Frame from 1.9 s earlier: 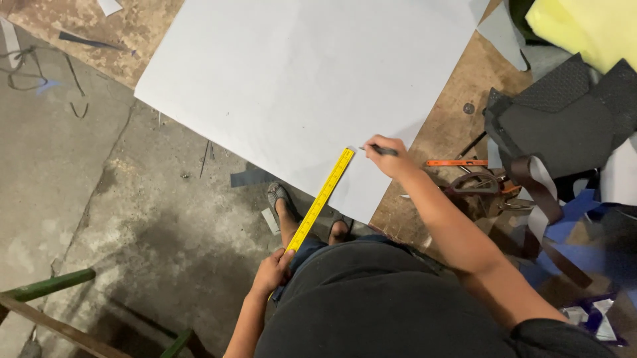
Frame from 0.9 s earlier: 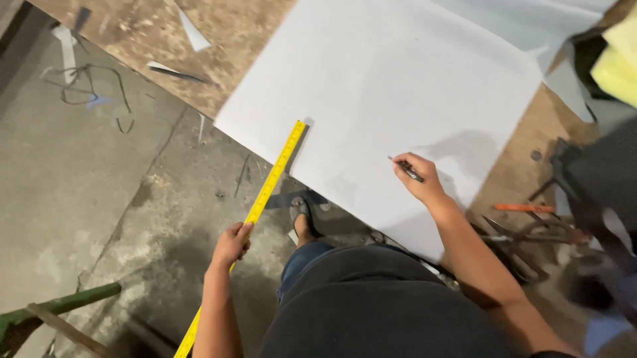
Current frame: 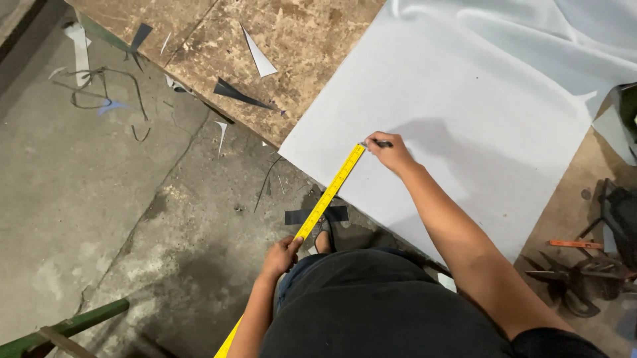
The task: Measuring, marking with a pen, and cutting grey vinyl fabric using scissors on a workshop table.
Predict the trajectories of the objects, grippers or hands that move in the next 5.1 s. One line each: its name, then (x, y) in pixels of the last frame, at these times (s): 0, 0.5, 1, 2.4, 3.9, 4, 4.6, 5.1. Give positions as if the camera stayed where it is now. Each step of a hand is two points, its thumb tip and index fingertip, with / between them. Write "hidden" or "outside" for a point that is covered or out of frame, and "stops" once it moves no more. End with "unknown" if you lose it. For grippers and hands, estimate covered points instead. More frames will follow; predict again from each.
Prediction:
long yellow ruler: (296, 244) (304, 226) (323, 213) (327, 200) (443, 249) (441, 251) (440, 264) (452, 270)
black pen: (380, 143) (371, 153) (385, 137) (410, 94) (538, 233) (540, 237) (521, 209) (522, 203)
left hand: (302, 236)/(299, 251) (311, 216)/(310, 229) (336, 195)/(334, 210) (336, 188)/(334, 202) (448, 247)/(438, 258) (446, 250)/(434, 259) (442, 262)/(431, 279) (452, 268)/(446, 282)
right hand: (368, 145)/(366, 146) (360, 144)/(359, 138) (378, 141)/(378, 129) (398, 96)/(396, 101) (523, 222)/(529, 218) (524, 222)/(534, 223) (498, 208)/(514, 208) (500, 204)/(512, 204)

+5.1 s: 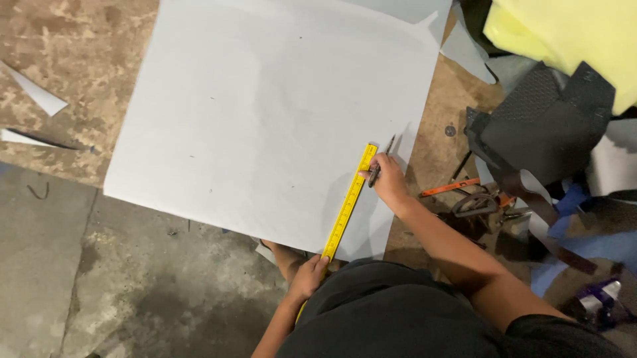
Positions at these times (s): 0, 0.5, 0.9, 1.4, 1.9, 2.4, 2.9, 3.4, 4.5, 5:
long yellow ruler: (327, 257) (328, 256) (328, 256) (268, 211) outside (259, 191) (298, 181) (292, 182) stops
black pen: (380, 164) (397, 148) (391, 141) (419, 152) (337, 187) (380, 229) (349, 221) (276, 222) (294, 188) (317, 160)
left hand: (327, 255)/(328, 269) (328, 254)/(330, 268) (327, 254)/(331, 263) (251, 240)/(262, 250) outside (127, 134)/(139, 130) (207, 153)/(209, 147) (196, 163)/(182, 150) stops
right hand: (360, 172)/(371, 168) (389, 141)/(384, 133) (380, 134)/(373, 147) (410, 146)/(402, 139) (314, 199)/(325, 186) (364, 234)/(371, 212) (331, 210)/(323, 211) (262, 217)/(261, 219) (275, 182)/(274, 182) (303, 157)/(300, 158)

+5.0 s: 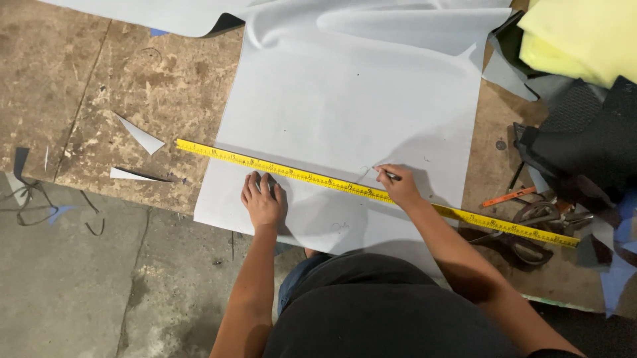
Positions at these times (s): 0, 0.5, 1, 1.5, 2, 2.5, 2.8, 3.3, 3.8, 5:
long yellow ruler: (374, 193) (376, 193) (350, 220) (354, 207) (355, 206) (360, 214) (358, 209) (351, 208) (347, 205) (339, 201)
black pen: (389, 174) (417, 174) (444, 236) (457, 237) (523, 225) (546, 228) (513, 232) (492, 244) (381, 178) (453, 218)
large brown-handled scissors: (513, 245) (513, 245) (513, 245) (513, 245) (519, 228) (540, 209) (552, 204) stops
left hand: (277, 185)/(266, 174) (283, 182)/(289, 165) (250, 202)/(255, 198) (276, 193)/(268, 185) (282, 193)/(258, 179) (285, 203)/(251, 186) (287, 199)/(253, 183) stops
right hand: (375, 173)/(372, 173) (408, 173)/(408, 167) (432, 247)/(432, 236) (442, 236)/(446, 231) (522, 228)/(521, 207) (542, 219)/(554, 217) (513, 238)/(508, 222) (476, 244)/(486, 233) (376, 179)/(372, 173) (443, 237)/(442, 226)

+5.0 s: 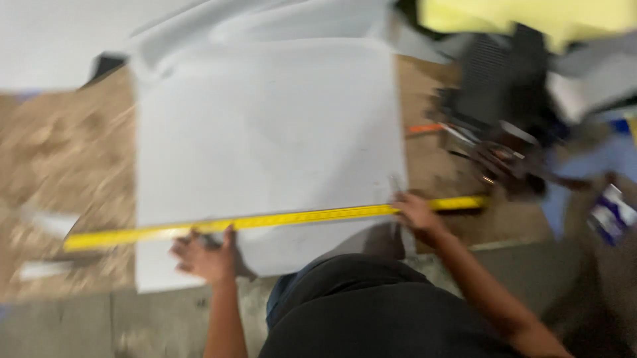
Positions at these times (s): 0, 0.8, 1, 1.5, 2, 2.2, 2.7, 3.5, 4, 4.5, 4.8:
long yellow ruler: (284, 219) (286, 174) (275, 169) (272, 163) (287, 161) (281, 160) (293, 163) (539, 119) (526, 122) stops
black pen: (399, 197) (385, 159) (382, 153) (344, 133) (192, 157) (244, 155) (394, 148) (551, 138) (471, 157) (423, 154) (423, 154)
left hand: (230, 228)/(189, 229) (221, 178)/(175, 176) (221, 178)/(175, 176) (220, 173)/(173, 172) (222, 170)/(177, 170) (222, 170)/(176, 169) (222, 169)/(175, 170) (364, 264)/(379, 234) (361, 263)/(384, 244) (351, 274)/(364, 257) (339, 273)/(358, 261)
right hand: (395, 218)/(392, 208) (378, 169)/(375, 164) (377, 163)/(374, 158) (336, 131)/(330, 129) (181, 157)/(185, 164) (239, 156)/(249, 162) (381, 156)/(382, 151) (534, 140)/(545, 137) (470, 152)/(473, 142) (460, 158)/(468, 138) (475, 160)/(477, 141)

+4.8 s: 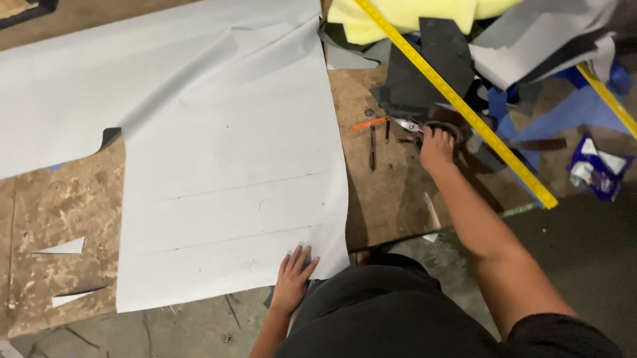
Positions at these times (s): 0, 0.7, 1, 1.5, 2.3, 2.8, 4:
large brown-handled scissors: (428, 132) (381, 261) (381, 256) (389, 242) (364, 241) (356, 241) (303, 242)
large grey vinyl sheet: (229, 141) (224, 150) (224, 152) (225, 159) (225, 162) (223, 163) (219, 160)
left hand: (307, 272)/(319, 256) (327, 270)/(323, 259) (345, 260)/(330, 254) (344, 259)/(330, 251) (338, 257)/(336, 255) (335, 260)/(336, 256) (324, 299)/(325, 292)
right hand: (426, 143)/(424, 125) (362, 266)/(372, 259) (358, 263)/(369, 256) (376, 249)/(385, 255) (351, 252)/(358, 239) (344, 251)/(355, 253) (289, 254)/(304, 247)

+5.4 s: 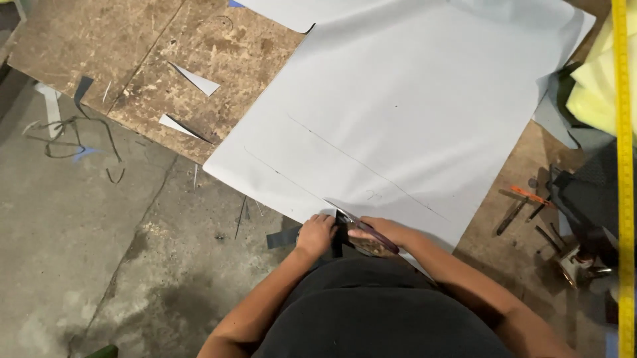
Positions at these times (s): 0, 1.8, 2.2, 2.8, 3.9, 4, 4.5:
large brown-handled scissors: (362, 227) (234, 151) (325, 185) (474, 280) (502, 268) (493, 270) (531, 280)
large grey vinyl sheet: (388, 111) (396, 98) stops
grey vinyl strip with dark face: hidden (222, 228) (271, 220) (411, 245) (383, 247) stops
left hand: (337, 228)/(333, 223) (224, 304)/(205, 313) (279, 213)/(265, 218) (438, 258)/(422, 242) (459, 257)/(436, 244) (459, 259)/(438, 244) (463, 255)/(438, 238)
right hand: (345, 230)/(353, 229) (219, 161)/(228, 153) (314, 189)/(322, 185) (463, 270)/(457, 276) (487, 264)/(486, 273) (479, 263)/(476, 269) (516, 268)/(517, 290)

